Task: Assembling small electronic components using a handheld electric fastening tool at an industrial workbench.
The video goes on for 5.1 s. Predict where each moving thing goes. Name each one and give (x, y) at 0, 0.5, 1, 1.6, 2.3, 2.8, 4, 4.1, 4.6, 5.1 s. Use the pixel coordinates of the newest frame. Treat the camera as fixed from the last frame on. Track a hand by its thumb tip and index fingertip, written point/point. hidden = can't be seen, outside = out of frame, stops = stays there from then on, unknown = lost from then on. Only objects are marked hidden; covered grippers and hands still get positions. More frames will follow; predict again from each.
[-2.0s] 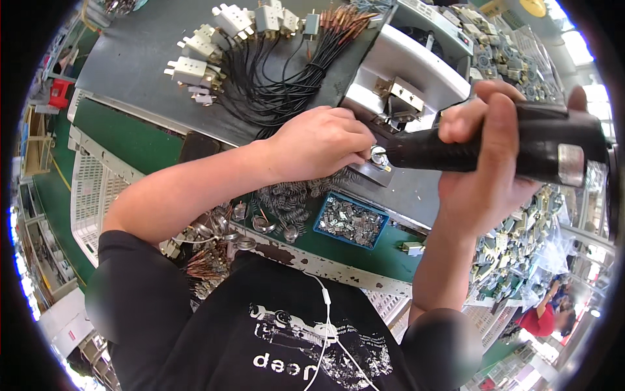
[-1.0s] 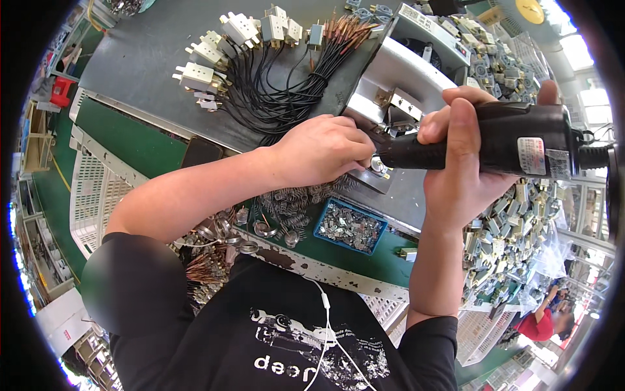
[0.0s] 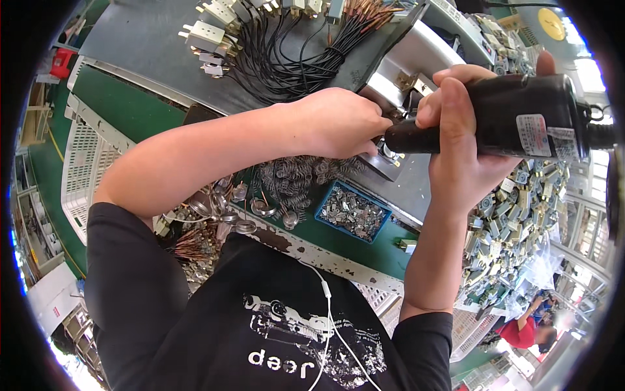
black electric screwdriver: (493, 121) (571, 177) (555, 152) (542, 134) stops
grey thermostat housing: (390, 154) (395, 156) (404, 146) outside stops
grey thermostat housing: hidden hidden hidden (470, 188) (422, 185) (393, 149) stops
round metal capsule with black lead: (290, 220) (290, 220) (290, 220) (290, 220) (290, 220) (290, 220) hidden hidden (399, 213) (414, 201)
left hand: (370, 152)/(368, 132) (375, 162)/(384, 147) (373, 147)/(397, 140) (345, 92)/(352, 86) (336, 113)/(338, 105) (344, 108)/(349, 100) (351, 115)/(348, 102) (365, 134)/(372, 122) (378, 152)/(383, 146) (360, 185)/(369, 173)
right hand: (442, 82)/(527, 53) (534, 130)/(585, 116) (538, 115)/(574, 137) (458, 185)/(471, 177) (407, 182)/(421, 165) (387, 157)/(402, 142) (399, 192)/(400, 180) (385, 204)/(383, 191) (378, 222)/(394, 193) (401, 208)/(414, 183)

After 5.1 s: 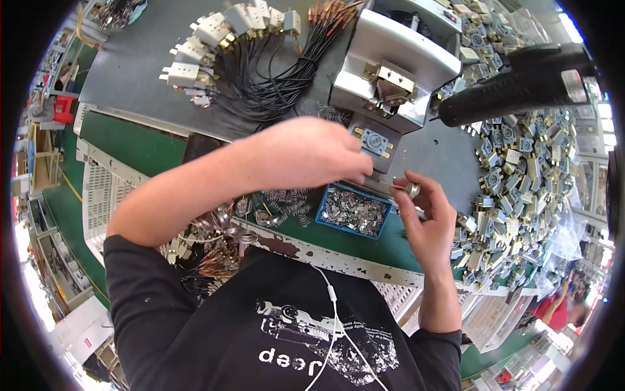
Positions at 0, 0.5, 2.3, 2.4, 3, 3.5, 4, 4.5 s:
black electric screwdriver: (518, 88) (518, 88) (518, 88) (518, 88) (509, 77) (512, 88) (484, 57) (486, 86)
round metal capsule with black lead: (411, 190) (392, 164) (366, 184) (366, 176) (374, 142) stops
left hand: (348, 183)/(355, 169) (345, 167)/(344, 154) (350, 191)/(343, 168) (348, 180)/(362, 158) (362, 153)/(374, 138) (362, 154)/(372, 139) (362, 151)/(374, 138) (363, 154)/(378, 138)
right hand: (398, 199)/(407, 171) (397, 166)/(381, 146) (379, 192)/(375, 167) (413, 186)/(413, 160) (519, 70)/(548, 48) unknown

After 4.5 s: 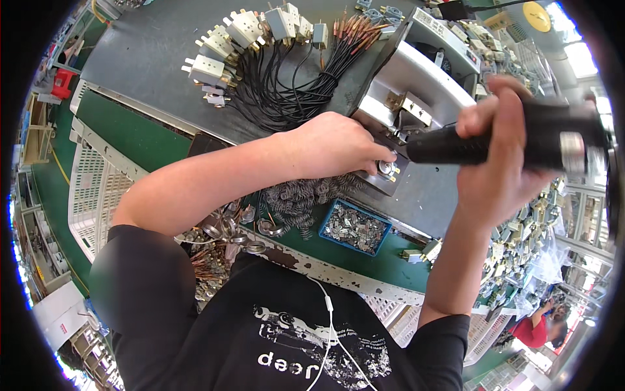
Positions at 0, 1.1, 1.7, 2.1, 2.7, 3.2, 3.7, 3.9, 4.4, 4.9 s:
black electric screwdriver: (508, 140) (498, 171) (494, 171) (499, 188) (524, 163) (514, 143) (506, 112) (506, 123) (527, 159) (528, 186)
left hand: (372, 174)/(387, 160) (372, 173)/(387, 158) (371, 173)/(385, 158) (376, 176)/(386, 168) (346, 229)/(352, 226) (354, 235)/(359, 229) (359, 239)/(365, 237) (356, 231)/(367, 227) (361, 203)/(377, 201) (386, 173)/(387, 162)
right hand: (502, 92)/(544, 75) (497, 145)/(565, 133) (481, 137)/(554, 129) (541, 167)/(540, 130) (559, 140)/(550, 119) (528, 111)/(590, 127) (494, 66)/(571, 73) (495, 79)/(572, 82) (554, 128)/(592, 113) unknown

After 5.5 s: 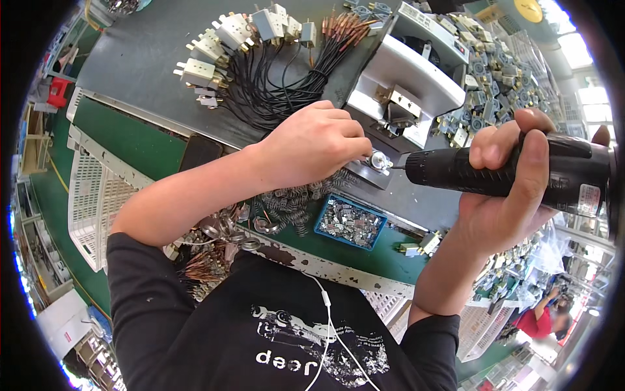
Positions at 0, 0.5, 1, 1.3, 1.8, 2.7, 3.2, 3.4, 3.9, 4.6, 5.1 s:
black electric screwdriver: (513, 173) (515, 174) (486, 138) (463, 98) (457, 130) (529, 126) (510, 126) stops
grey thermostat housing: (378, 162) (378, 162) (378, 162) (378, 162) (378, 162) (372, 173) (337, 57) (323, 21) (288, 19) stops
grey thermostat housing: hidden hidden hidden hidden hidden hidden hidden (452, 170) (408, 183) (376, 158) (377, 161)
bundle of black leads with metal capsules: (259, 150) (259, 150) (259, 150) (259, 150) (259, 150) (259, 150) (259, 150) (259, 150) (259, 150) (259, 150) (243, 160)
left hand: (355, 158)/(362, 154) (363, 170)/(361, 160) (355, 167)/(357, 160) (356, 166)/(358, 157) (357, 165)/(357, 147) (356, 173)/(373, 165) (305, 38)/(320, 27) (311, 116)/(315, 112) (326, 123)/(332, 109) (268, 137)/(266, 129) (242, 163)/(226, 160)
right hand: (544, 146)/(592, 125) (510, 120)/(556, 100) (456, 94)/(540, 85) (426, 72)/(499, 43) (428, 90)/(513, 64) (540, 127)/(563, 135) (461, 152)/(464, 137) (462, 175)/(461, 164) (404, 203)/(413, 173) (378, 184)/(375, 164) (278, 209)/(269, 190)

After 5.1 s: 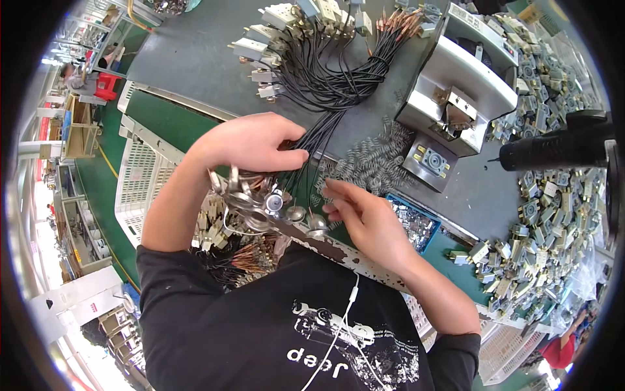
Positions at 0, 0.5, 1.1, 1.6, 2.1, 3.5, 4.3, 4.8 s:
round metal capsule with black lead: (316, 224) hidden hidden (440, 223) (449, 221) (433, 195) (425, 204) (435, 161)
bundle of black leads with metal capsules: (304, 154) (303, 150) (309, 182) stops
left hand: (301, 158)/(285, 155) (301, 159)/(288, 155) (395, 145)/(397, 132) (424, 163)/(429, 156) (429, 170)/(433, 161) (398, 184)/(401, 180) (407, 204)/(433, 192) (416, 160)/(437, 155)
right hand: (335, 205)/(327, 186) (368, 206)/(358, 201) (427, 214)/(423, 199) (422, 229)/(432, 207) (432, 230)/(445, 206) (443, 193)/(431, 183) (492, 202)/(499, 172) unknown

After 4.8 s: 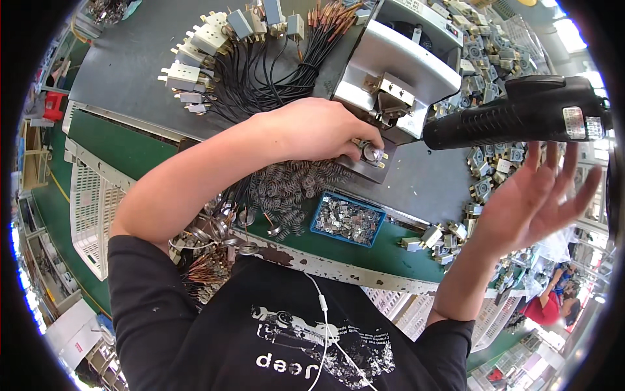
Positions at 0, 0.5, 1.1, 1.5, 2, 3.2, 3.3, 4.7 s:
black electric screwdriver: (518, 117) (525, 167) (503, 104) (488, 84) (480, 57) (480, 143) (479, 145) (463, 143)
right hand: (551, 168)/(593, 165) (585, 156)/(583, 93) (508, 58)/(576, 70) (482, 35)/(556, 35) (452, 3)/outside (470, 102)/(555, 90) (470, 104)/(555, 90) (457, 102)/(505, 77)

